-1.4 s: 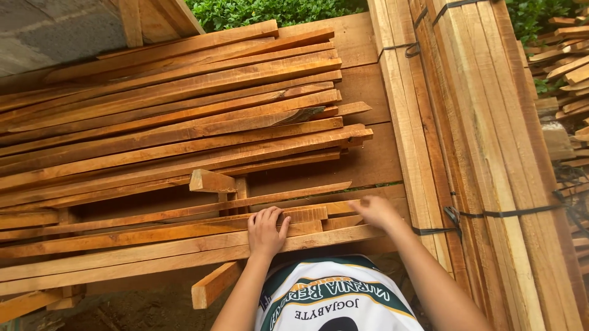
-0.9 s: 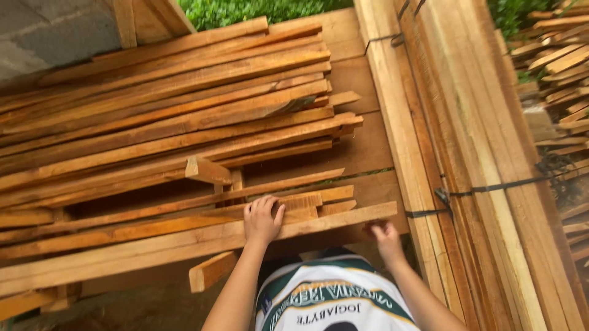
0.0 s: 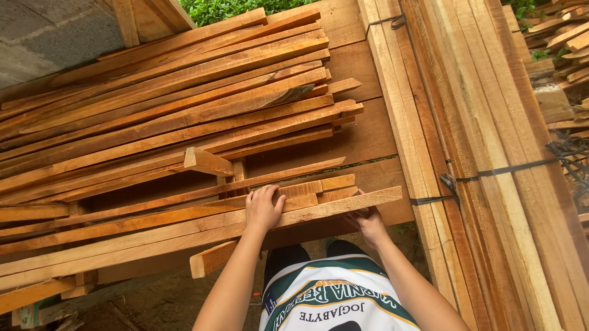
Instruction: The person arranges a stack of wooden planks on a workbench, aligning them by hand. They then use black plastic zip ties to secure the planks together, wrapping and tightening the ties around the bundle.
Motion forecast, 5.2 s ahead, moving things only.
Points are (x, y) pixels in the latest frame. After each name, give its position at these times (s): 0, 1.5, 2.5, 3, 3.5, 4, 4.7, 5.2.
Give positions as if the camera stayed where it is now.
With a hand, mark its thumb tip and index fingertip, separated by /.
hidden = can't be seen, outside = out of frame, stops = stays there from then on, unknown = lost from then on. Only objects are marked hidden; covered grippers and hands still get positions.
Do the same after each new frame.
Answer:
pale square-ended wooden plank: (179, 244) (180, 242) (164, 247) (165, 247) (174, 246) stops
orange-brown wooden plank: (166, 219) (166, 219) (166, 219) (166, 219) (164, 217) (172, 214) (190, 210) (189, 209)
left hand: (283, 197)/(278, 188) (287, 195)/(278, 188) (277, 186)/(277, 188) (287, 204)/(278, 188) (292, 212)/(286, 186) (304, 208)/(298, 182) (333, 199)/(322, 175) (330, 203)/(317, 182)
right hand: (348, 214)/(361, 191) (398, 189)/(399, 191) (360, 192)/(356, 186) (355, 190)/(356, 178) (318, 182)/(321, 182) (332, 176)/(335, 179) (365, 172)/(365, 173) (342, 166)/(339, 172)

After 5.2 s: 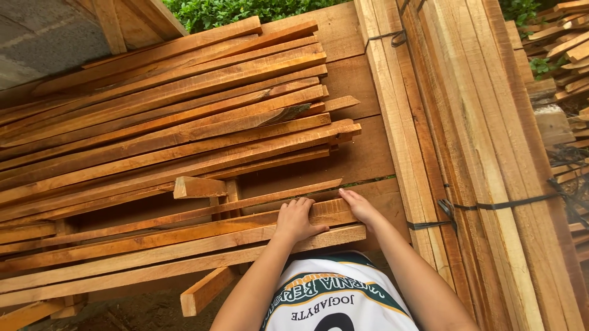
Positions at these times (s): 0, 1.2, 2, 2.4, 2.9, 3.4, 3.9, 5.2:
pale square-ended wooden plank: (166, 270) (166, 270) (166, 270) (166, 270) (166, 270) (166, 270) (167, 264) (167, 257)
long pale taper-tipped wooden plank: (143, 259) (143, 259) (143, 259) (143, 258) (159, 252) (162, 251) (163, 249) (155, 247)
left hand: (326, 228)/(313, 203) (333, 211)/(329, 202) (333, 202)/(329, 203) (293, 238)/(292, 225) (337, 228)/(334, 215) (341, 250)/(342, 213) (336, 243)/(336, 210) (194, 225)/(192, 214)
right hand: (338, 190)/(335, 193) (351, 183)/(341, 193) (365, 192)/(345, 192) (349, 200)/(346, 194) (357, 195)/(346, 194) (370, 192)/(350, 190) (350, 233)/(355, 226) (219, 228)/(221, 217)

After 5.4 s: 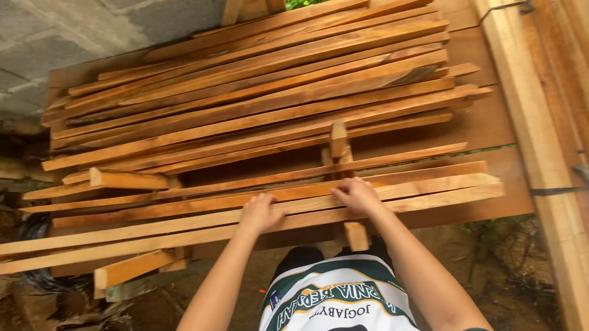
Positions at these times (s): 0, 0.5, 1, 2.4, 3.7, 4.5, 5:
pale square-ended wooden plank: (248, 228) (248, 228) (248, 228) (257, 235) (259, 238) (254, 241) (254, 240)
long pale taper-tipped wooden plank: (239, 216) (239, 216) (239, 216) (247, 224) stops
orange-brown wooden plank: (267, 196) (267, 196) (270, 195) (272, 205) (266, 211) hidden hidden
thin pointed brown wooden plank: (253, 182) (253, 182) (253, 182) (253, 182) (261, 201) (256, 215) (258, 213)
left hand: (282, 213)/(275, 201) (287, 225)/(276, 207) (231, 203)/(224, 197) (227, 244)/(225, 203) (226, 243)/(224, 197) (226, 251)/(219, 201) (226, 247)/(221, 206)
right hand: (334, 191)/(338, 193) (332, 193)/(339, 197) (232, 208)/(242, 195) (223, 200)/(246, 201) (230, 195)/(248, 199) (227, 224)/(238, 201) (231, 244)/(238, 202)

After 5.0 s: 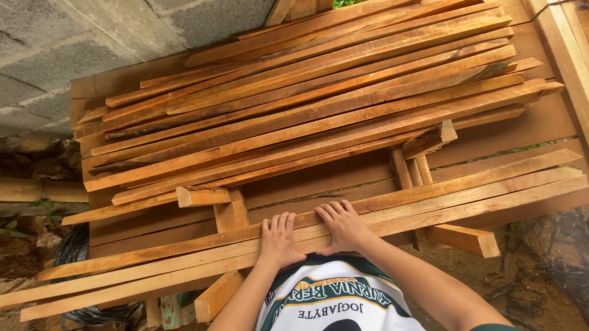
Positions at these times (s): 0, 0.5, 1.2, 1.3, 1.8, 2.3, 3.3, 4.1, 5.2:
pale square-ended wooden plank: (308, 246) (309, 246) (309, 245) (309, 244) (319, 244) (344, 235) (405, 224) (408, 222) (394, 229)
long pale taper-tipped wooden plank: (299, 234) (301, 234) (300, 234) (300, 234) (310, 233) (337, 223) (401, 208) (406, 208) (391, 216)
thin pointed brown wooden plank: (308, 219) (309, 219) (309, 217) (309, 218) (310, 217) (333, 210) (387, 194) (393, 198) (386, 202)
left hand: (304, 258)/(293, 215) (302, 257)/(294, 211) (302, 256)/(296, 212) (301, 257)/(296, 212) (369, 226)/(348, 199) (414, 195)/(392, 189) (530, 207)/(525, 156) (530, 206)/(521, 158) (537, 175)/(502, 158)
right hand: (319, 255)/(319, 209) (314, 224)/(317, 211) (311, 224)/(319, 211) (311, 224)/(318, 211) (394, 199)/(397, 181) (447, 201)/(444, 176) (571, 150)/(547, 146) (554, 147)/(533, 155) (582, 132)/(575, 135)

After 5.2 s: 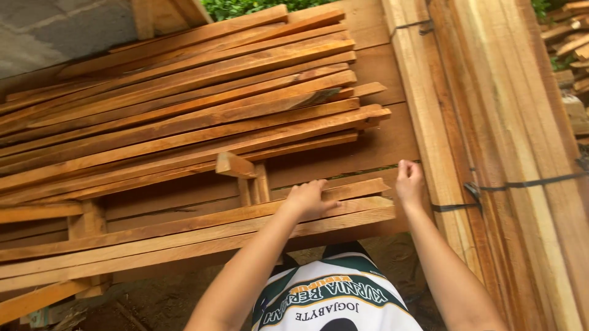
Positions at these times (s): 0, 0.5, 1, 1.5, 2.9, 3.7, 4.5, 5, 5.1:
pale square-ended wooden plank: (189, 251) (158, 256) (154, 255) (145, 258) (145, 231) (106, 234) (44, 248) (40, 251) (50, 249)
long pale taper-tipped wooden plank: (182, 239) (148, 246) (142, 247) (133, 249) (133, 220) (88, 224) (49, 236) (42, 240) (51, 239)
thin pointed brown wooden plank: (189, 224) (154, 231) (146, 233) (135, 237) (136, 206) (108, 209) (49, 224) (41, 226) (50, 224)
left hand: (338, 203)/(325, 183) (190, 219)/(182, 211) (182, 230)/(176, 220) (140, 237)/(135, 231) (93, 224)/(112, 219) (81, 260)/(96, 248) outside (7, 247)/(40, 243) (27, 246)/(52, 244)
right hand: (402, 161)/(402, 162) (246, 209)/(252, 204) (236, 207)/(257, 204) (130, 235)/(159, 229) (211, 203)/(213, 202) (111, 242)/(120, 233) outside/(41, 220) outside/(24, 229) outside/(33, 227)

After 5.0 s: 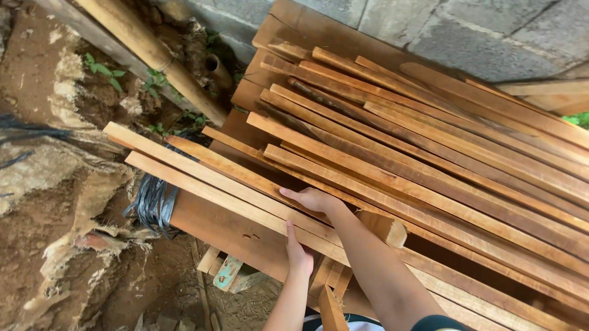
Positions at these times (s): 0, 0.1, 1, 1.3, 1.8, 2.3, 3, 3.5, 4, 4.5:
long pale taper-tipped wooden plank: (304, 222) (303, 222) (304, 222) (304, 220) (307, 221) (308, 222) (302, 234) stops
thin pointed brown wooden plank: (322, 214) (321, 213) (319, 213) (321, 212) (323, 212) (323, 213) (317, 224) (319, 226) (319, 223) (313, 221)
left hand: (287, 217)/(293, 219) (290, 220)/(292, 221) (298, 222)/(288, 230) (299, 220)/(289, 226) (301, 218)/(288, 226) (298, 216)/(287, 223) (303, 224)/(283, 231) (303, 225)/(283, 233) (307, 224)/(284, 234) (309, 222)/(283, 236)
right hand: (278, 189)/(295, 200) (280, 189)/(298, 201) (287, 193)/(307, 203) (295, 202)/(301, 201) (294, 207)/(303, 204) (295, 200)/(303, 204) (298, 204)/(312, 211) (299, 205)/(311, 216) (303, 198)/(310, 206) (277, 186)/(288, 194)

